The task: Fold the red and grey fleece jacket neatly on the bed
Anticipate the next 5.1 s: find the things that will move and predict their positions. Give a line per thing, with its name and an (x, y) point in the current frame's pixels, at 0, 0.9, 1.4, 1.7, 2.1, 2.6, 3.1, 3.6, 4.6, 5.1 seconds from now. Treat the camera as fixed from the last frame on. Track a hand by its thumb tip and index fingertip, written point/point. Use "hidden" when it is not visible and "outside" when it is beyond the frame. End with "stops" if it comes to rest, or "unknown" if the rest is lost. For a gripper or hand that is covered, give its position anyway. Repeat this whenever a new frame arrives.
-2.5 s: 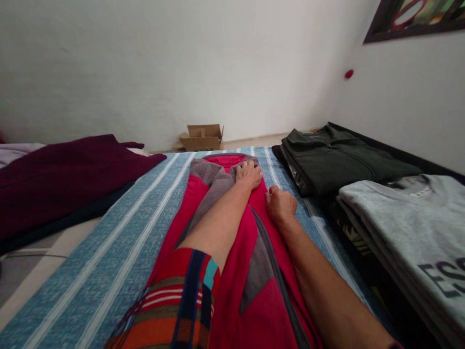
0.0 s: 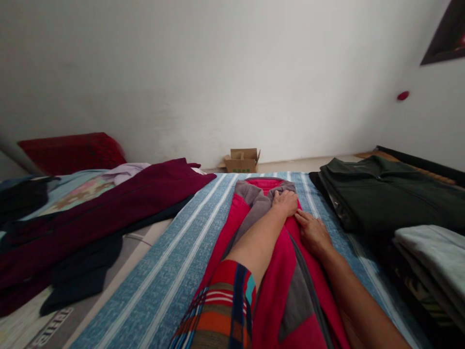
red and grey fleece jacket: (276, 267) (269, 271) (271, 276) (267, 267) (268, 259) (271, 259) (267, 261) (265, 261) (269, 262) (269, 263)
left hand: (297, 202)/(299, 203) (267, 201)/(270, 201) (228, 220)/(226, 222) (236, 219)/(230, 221) (234, 223)/(231, 223) (240, 203)/(238, 200) (240, 212)/(235, 210) (242, 215)/(234, 216) (230, 225)/(232, 222) (232, 227)/(230, 224)
right hand: (302, 226)/(292, 213) (302, 225)/(293, 214) (300, 215)/(292, 209) (250, 206)/(241, 205) (245, 205)/(239, 200) (245, 201)/(239, 196) (244, 201)/(239, 196) (245, 201)/(238, 195) (242, 199)/(242, 200) (239, 204)/(241, 208)

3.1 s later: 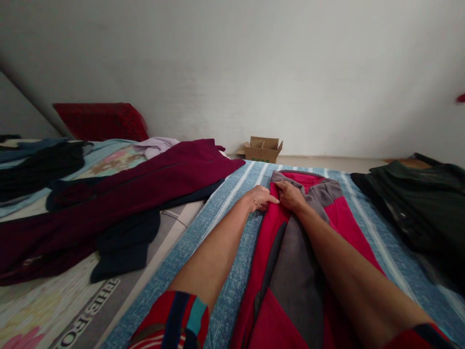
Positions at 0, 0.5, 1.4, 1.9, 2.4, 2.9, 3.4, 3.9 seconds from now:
red and grey fleece jacket: (307, 259) (304, 259) (316, 262) (317, 264) (317, 265) (318, 266) (318, 260) (313, 259)
left hand: (279, 203)/(274, 199) (282, 206)/(272, 206) (274, 215)/(272, 211) (272, 217)/(269, 214) (273, 215)/(266, 215) (277, 213)/(269, 213) (271, 213)/(265, 215) (272, 209)/(266, 213)
right hand: (280, 191)/(272, 185) (280, 192)/(272, 183) (281, 188)/(279, 190) (280, 193)/(280, 198) (281, 196)/(279, 202) (280, 196)/(277, 202) (279, 192)/(272, 190) (291, 201)/(290, 206)

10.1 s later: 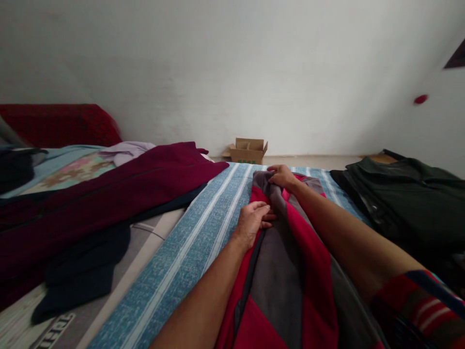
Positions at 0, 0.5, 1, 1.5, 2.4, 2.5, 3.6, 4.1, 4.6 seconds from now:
left hand: (270, 207)/(272, 205) (269, 218)/(271, 212) (250, 212)/(250, 209) (258, 200)/(254, 198) (263, 189)/(256, 188) (263, 188)/(256, 187) (262, 210)/(253, 210) (261, 213)/(251, 215) (262, 214)/(250, 214)
right hand: (270, 182)/(267, 172) (263, 191)/(258, 192) unknown

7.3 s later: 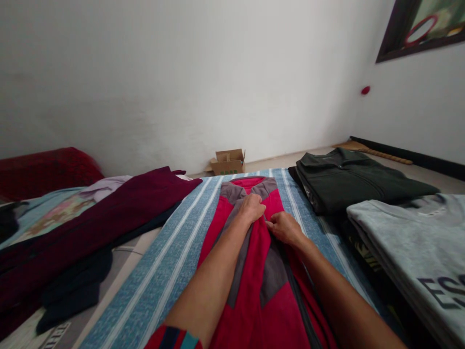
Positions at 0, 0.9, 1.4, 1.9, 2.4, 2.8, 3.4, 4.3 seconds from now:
red and grey fleece jacket: (252, 265) (249, 260) (250, 257) (250, 254) (248, 250) (247, 247) (248, 246) (251, 255)
left hand: (264, 209)/(261, 208) (260, 214)/(261, 215) (256, 215)/(258, 210) (246, 209)/(250, 203) (240, 206)/(240, 201) (240, 206)/(238, 201) (236, 204)/(234, 199) (263, 211)/(258, 205)
right hand: (265, 223)/(271, 232) (262, 234)/(261, 241) (262, 235)/(262, 242) (262, 226)/(258, 228) (251, 208)/(247, 206) (246, 206)/(246, 206) (257, 205)/(261, 204) (255, 210)/(251, 213)

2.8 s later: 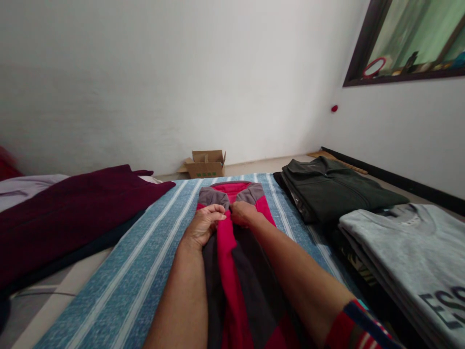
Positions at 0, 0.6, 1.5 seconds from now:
red and grey fleece jacket: (234, 269) (236, 269) (240, 280)
left hand: (226, 218)/(224, 212) (222, 216)/(219, 210) (254, 224)/(248, 216)
right hand: (232, 217)/(231, 217) (245, 216)/(249, 215) (243, 222)/(238, 226)

